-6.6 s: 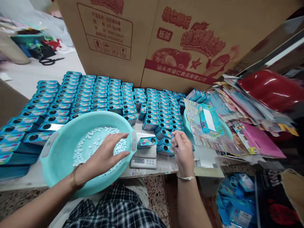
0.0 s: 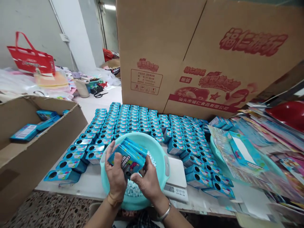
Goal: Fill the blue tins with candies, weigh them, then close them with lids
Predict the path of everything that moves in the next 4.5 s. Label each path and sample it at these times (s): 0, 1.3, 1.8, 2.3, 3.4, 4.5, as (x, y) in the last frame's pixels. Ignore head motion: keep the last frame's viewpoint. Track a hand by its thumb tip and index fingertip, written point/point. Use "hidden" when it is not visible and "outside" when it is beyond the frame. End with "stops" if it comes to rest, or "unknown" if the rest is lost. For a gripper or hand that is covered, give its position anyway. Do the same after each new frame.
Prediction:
blue candy tin: (134, 152) (127, 163) (125, 158) (106, 154) (131, 159) (130, 156)
blue candy tin: (126, 162) (128, 171) (126, 166) (109, 164) (131, 169) (130, 166)
handful of pale blue candies: hidden hidden hidden (128, 185) (142, 158) (140, 156)
left hand: (117, 152)/(112, 143) (130, 176)/(125, 159) (129, 168)/(120, 153) (113, 163)/(102, 153) (132, 171)/(132, 153) (132, 169)/(129, 150)
right hand: (134, 172)/(137, 156) (139, 165)/(139, 160) unknown

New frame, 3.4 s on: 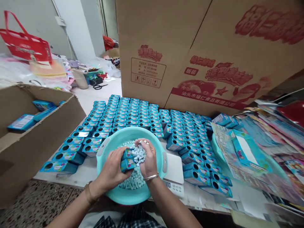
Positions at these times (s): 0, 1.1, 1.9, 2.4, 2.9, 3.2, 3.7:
blue candy tin: (127, 154) (127, 151) (110, 149) (111, 149) (118, 147) (128, 154) (129, 152)
blue candy tin: (127, 165) (126, 161) (112, 158) (114, 156) (120, 155) (128, 165) (129, 163)
handful of pale blue candies: (139, 154) (136, 152) (131, 175) (128, 186) (143, 155) (142, 154) (141, 152)
left hand: (129, 167)/(129, 148) (129, 164)/(126, 145) (118, 159)/(106, 147) (119, 158)/(107, 146) (123, 157)/(115, 143) (131, 166)/(129, 148) (131, 166)/(129, 147)

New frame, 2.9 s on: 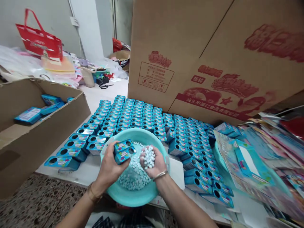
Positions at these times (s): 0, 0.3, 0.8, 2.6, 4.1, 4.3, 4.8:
blue candy tin: (124, 146) (132, 154) (133, 153) (128, 152) (131, 152) stops
blue candy tin: (125, 155) (133, 166) (134, 164) (126, 160) (132, 161) stops
handful of pale blue candies: (148, 157) (148, 156) (148, 153) (151, 159) (156, 152) (155, 153) (162, 156)
left hand: (129, 157)/(121, 142) (135, 167)/(135, 149) (136, 166)/(134, 148) (130, 164)/(126, 145) (134, 166)/(135, 146) (135, 166)/(135, 146) (135, 168)/(130, 145)
right hand: (149, 146)/(148, 148) (154, 144)/(151, 143) (152, 141)/(150, 143) (153, 148)/(151, 151) (159, 145)/(157, 149) (158, 145)/(156, 149) (165, 148)/(164, 152)

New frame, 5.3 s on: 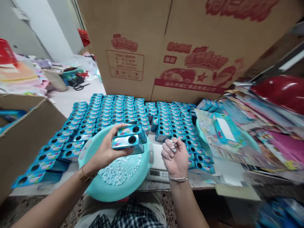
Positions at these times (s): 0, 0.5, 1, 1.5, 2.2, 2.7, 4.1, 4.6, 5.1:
blue candy tin: (132, 132) (165, 145) (165, 148) (164, 149) (164, 149) (164, 149) (178, 165) (209, 174) (201, 173)
blue candy tin: (127, 144) (178, 155) (181, 164) (126, 151) (125, 148) (125, 148) (139, 144) (131, 143) (125, 142)
handful of pale blue candies: (173, 147) (213, 162) (213, 164) hidden hidden hidden hidden hidden hidden
left hand: (134, 150)/(128, 127) (172, 159)/(168, 142) (174, 167)/(170, 153) (125, 153)/(116, 144) (125, 154)/(126, 146) (125, 151)/(124, 145) (176, 166)/(182, 165) (206, 187)/(200, 188) (186, 140)/(199, 139)
right hand: (177, 138)/(176, 144) (219, 156)/(219, 164) (219, 158)/(219, 165) (195, 136)/(196, 139) (173, 141)/(171, 143) (186, 137)/(182, 136) (262, 187)/(249, 179) (228, 197)/(219, 198) (200, 181)/(192, 182)

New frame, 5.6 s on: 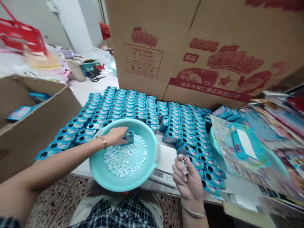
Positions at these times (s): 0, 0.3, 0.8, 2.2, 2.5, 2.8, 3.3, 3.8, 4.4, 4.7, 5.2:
blue candy tin: (127, 136) (114, 129) (101, 137) (172, 152) (172, 152) (172, 152) (175, 152) stops
handful of pale blue candies: hidden hidden hidden (140, 154) (137, 151) (142, 147) (195, 150) (188, 147) (231, 169) (221, 165) (215, 162)
left hand: (128, 141)/(129, 130) (116, 135)/(115, 128) (105, 138)/(103, 133) (166, 144)/(166, 120) unknown
right hand: (184, 158)/(178, 161) (130, 141)/(129, 144) (102, 171)/(104, 168) (147, 141)/(142, 144) (143, 140)/(138, 141) (148, 135)/(143, 138) (207, 140)/(200, 140) (199, 139)/(193, 140) (239, 160)/(237, 161) (228, 156)/(226, 157) (221, 153)/(218, 154)

